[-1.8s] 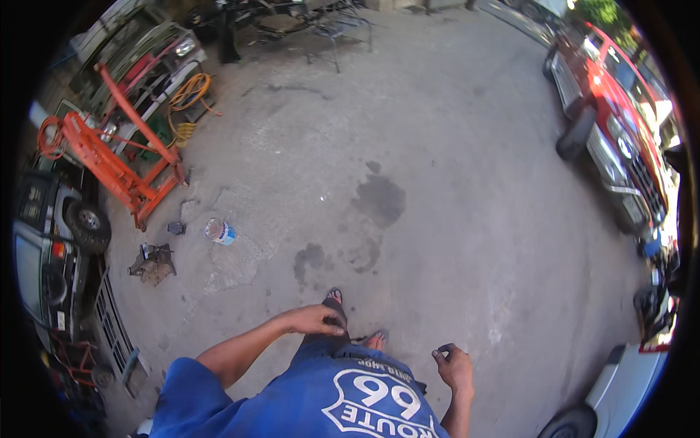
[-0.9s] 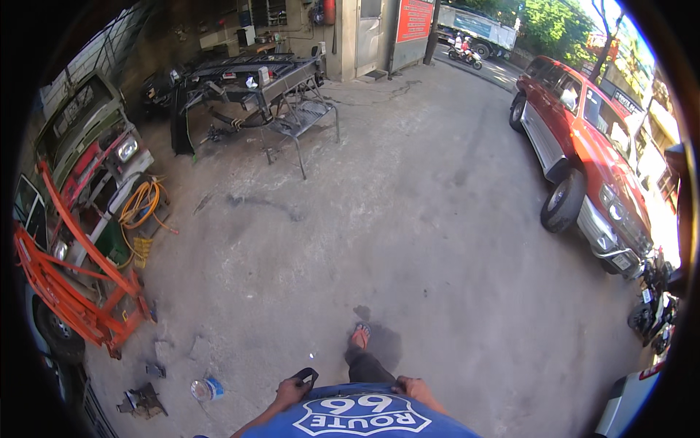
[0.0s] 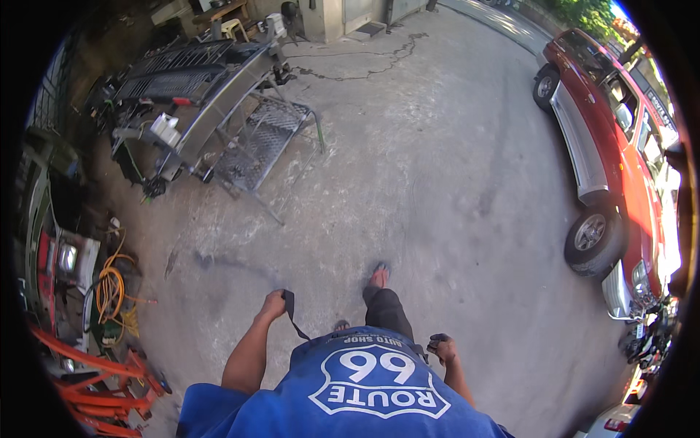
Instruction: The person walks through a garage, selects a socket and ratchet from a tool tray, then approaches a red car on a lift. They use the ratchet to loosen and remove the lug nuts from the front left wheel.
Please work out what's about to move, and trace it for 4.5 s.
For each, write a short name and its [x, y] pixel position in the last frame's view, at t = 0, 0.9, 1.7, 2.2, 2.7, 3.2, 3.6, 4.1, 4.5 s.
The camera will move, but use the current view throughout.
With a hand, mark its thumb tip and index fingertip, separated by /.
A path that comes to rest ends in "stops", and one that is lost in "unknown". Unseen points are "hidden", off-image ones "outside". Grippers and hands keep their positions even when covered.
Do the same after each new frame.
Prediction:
small dark metal socket: [434, 343] hidden [306, 11] [259, 5] [221, 12] [191, 24] [150, 42] hidden hidden
left hand: [287, 298]/[285, 294] [333, 92]/[331, 97] [303, 12]/[308, 16] [257, 13]/[257, 16] [208, 31]/[208, 33] [174, 37]/[175, 37] [162, 48]/[163, 48] [155, 52]/[158, 52] [146, 52]/[147, 54]
right hand: [431, 342]/[431, 340] [415, 115]/[416, 117] [307, 11]/[307, 11] [258, 6]/[257, 7] [220, 12]/[220, 13] [191, 24]/[191, 25] [151, 42]/[150, 43] [141, 63]/[141, 66] [139, 61]/[139, 63]

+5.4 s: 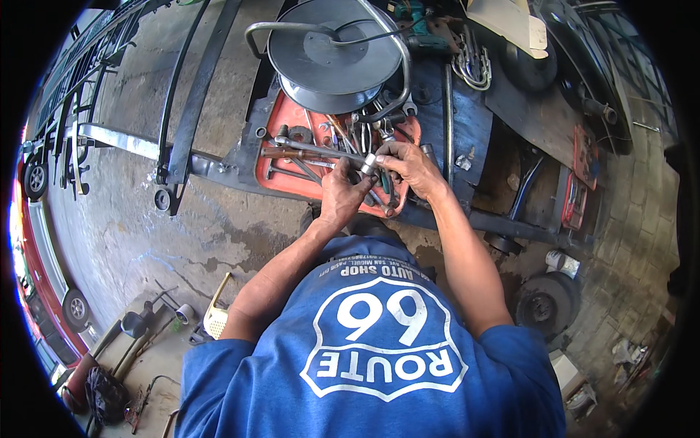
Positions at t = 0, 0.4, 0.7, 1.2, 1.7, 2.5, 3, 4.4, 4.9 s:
long chrome breaker bar: [350, 165] [350, 165] [350, 165] [350, 165] [350, 165] [350, 165] [352, 169] [398, 228] [366, 220]
dark L-shaped socket wrench: [317, 149] [317, 149] [317, 149] [317, 149] [317, 149] [317, 149] [317, 149] [300, 160] [284, 152]
short chrome socket: [369, 164] [365, 169] [367, 172] [363, 177] [358, 182] hidden hidden hidden hidden
left hand: [374, 178]/[362, 173] [371, 181]/[358, 176] [371, 186]/[369, 187] [362, 186]/[366, 198] [355, 194]/[362, 206] [282, 190]/[289, 182] [280, 153]/[288, 159] [316, 173]/[344, 184] [266, 148]/[278, 154]
right hand: [379, 159]/[378, 165] [377, 161]/[373, 167] [375, 166]/[375, 173] [368, 168]/[372, 175] [363, 174]/[366, 176] [364, 167]/[363, 150] [360, 173]/[358, 162] [410, 237]/[415, 233] [387, 231]/[391, 228]

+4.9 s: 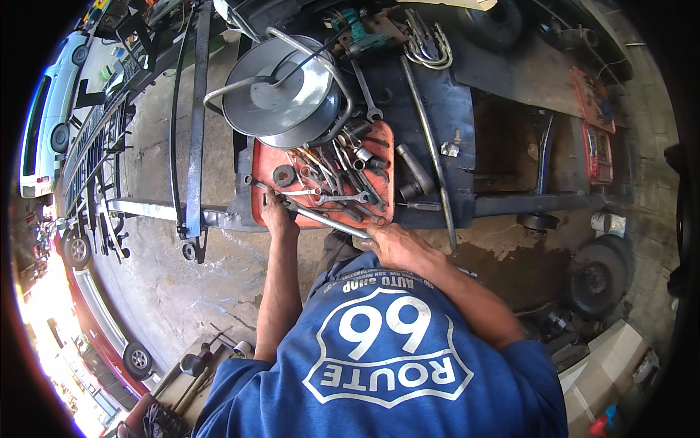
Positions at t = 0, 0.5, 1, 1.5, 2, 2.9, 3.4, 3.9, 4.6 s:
grey cable reel with tube frame: [281, 92] [281, 92] [283, 91] [281, 68] [368, 0] [408, 29] [416, 31] stops
long chrome breaker bar: [366, 234] [449, 235] [436, 227] [417, 214] [425, 218] [440, 249] [458, 256] [464, 263] [332, 253]
dark L-shaped socket wrench: [270, 192] [290, 202] [290, 202] [290, 202] [290, 202] [290, 202] [290, 202] [290, 202] hidden
left hand: [258, 191]/[272, 194] [280, 214]/[268, 223] [242, 121]/[260, 131] [253, 68]/[255, 74] outside [376, 32]/[376, 39] [320, 78]/[307, 77] [331, 85]/[311, 86] [212, 250]/[223, 253]
right hand: [368, 243]/[376, 239] [453, 242]/[458, 240] [442, 236]/[448, 237] [428, 231]/[436, 234] [433, 237]/[439, 241] [444, 266]/[448, 270] [462, 270]/[466, 273] [468, 278]/[472, 281] [345, 264]/[358, 262]

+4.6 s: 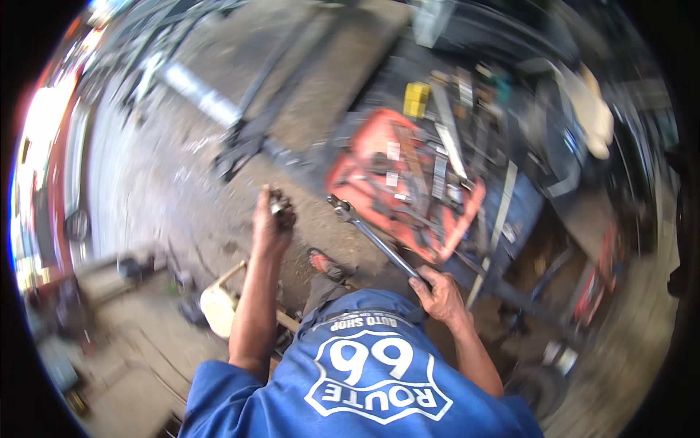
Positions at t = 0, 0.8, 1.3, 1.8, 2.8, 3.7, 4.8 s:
long chrome breaker bar: [402, 264] [157, 216] [107, 204] [84, 171] [97, 92] [139, 46] hidden
chrome socket extension bar: [277, 207] [127, 230] [98, 236] [79, 186] hidden hidden hidden
left hand: [266, 183]/[276, 193] [122, 229]/[131, 226] [93, 236]/[101, 231] [75, 190]/[76, 185] [105, 147]/[105, 148] [116, 46]/[117, 48] outside
right hand: [410, 281]/[418, 284] [160, 219]/[169, 213] [106, 201]/[111, 195] [84, 173]/[86, 170] [95, 94]/[99, 93] [136, 48]/[138, 50] outside

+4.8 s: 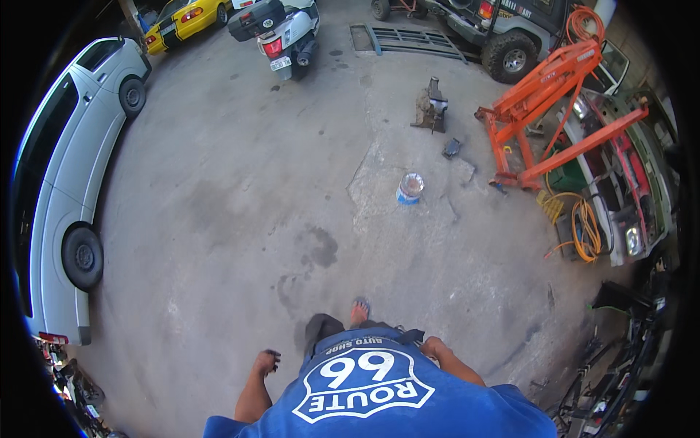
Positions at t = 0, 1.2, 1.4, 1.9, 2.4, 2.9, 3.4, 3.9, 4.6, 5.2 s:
long chrome breaker bar: hidden hidden hidden hidden [374, 12] [371, 3] outside outside outside [429, 5]
left hand: [273, 356]/[279, 355] [295, 108]/[295, 112] [299, 79]/[300, 84] [319, 26]/[319, 28] [321, 25]/[321, 26] [326, 1]/[325, 3] outside outside outside outside
right hand: [420, 350]/[425, 352] [385, 92]/[391, 98] [386, 67]/[390, 72] [383, 33]/[384, 36] [376, 10]/[379, 13] [365, 3]/[367, 6] outside outside outside [426, 2]/[427, 4]

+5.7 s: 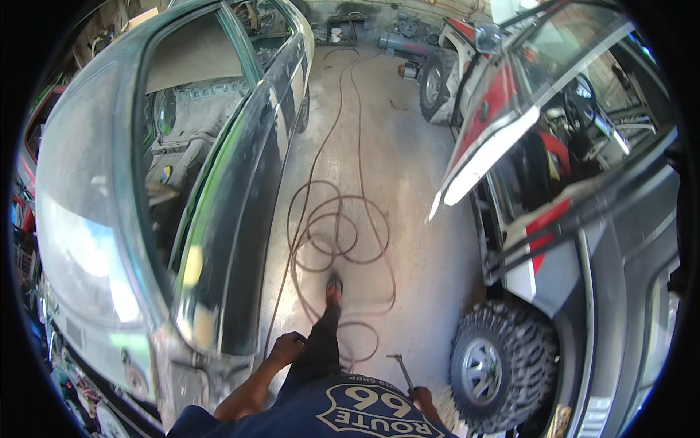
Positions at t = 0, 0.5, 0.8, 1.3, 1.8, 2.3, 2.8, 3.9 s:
long chrome breaker bar: [408, 380] [409, 259] [404, 197] [417, 124] [405, 79] [397, 51] hidden [366, 28]
left hand: [303, 343]/[306, 341] [352, 147]/[358, 148] [354, 137]/[354, 139] [311, 136]/[310, 138] [331, 59]/[331, 61] [333, 61]/[332, 64] [342, 20]/[342, 21] [360, 22]/[357, 23]
right hand: [406, 391]/[410, 397] [406, 281]/[408, 289] [411, 207]/[414, 216] [416, 126]/[419, 133] [398, 88]/[399, 92] [397, 51]/[400, 54] [387, 40]/[388, 43] [367, 24]/[368, 26]

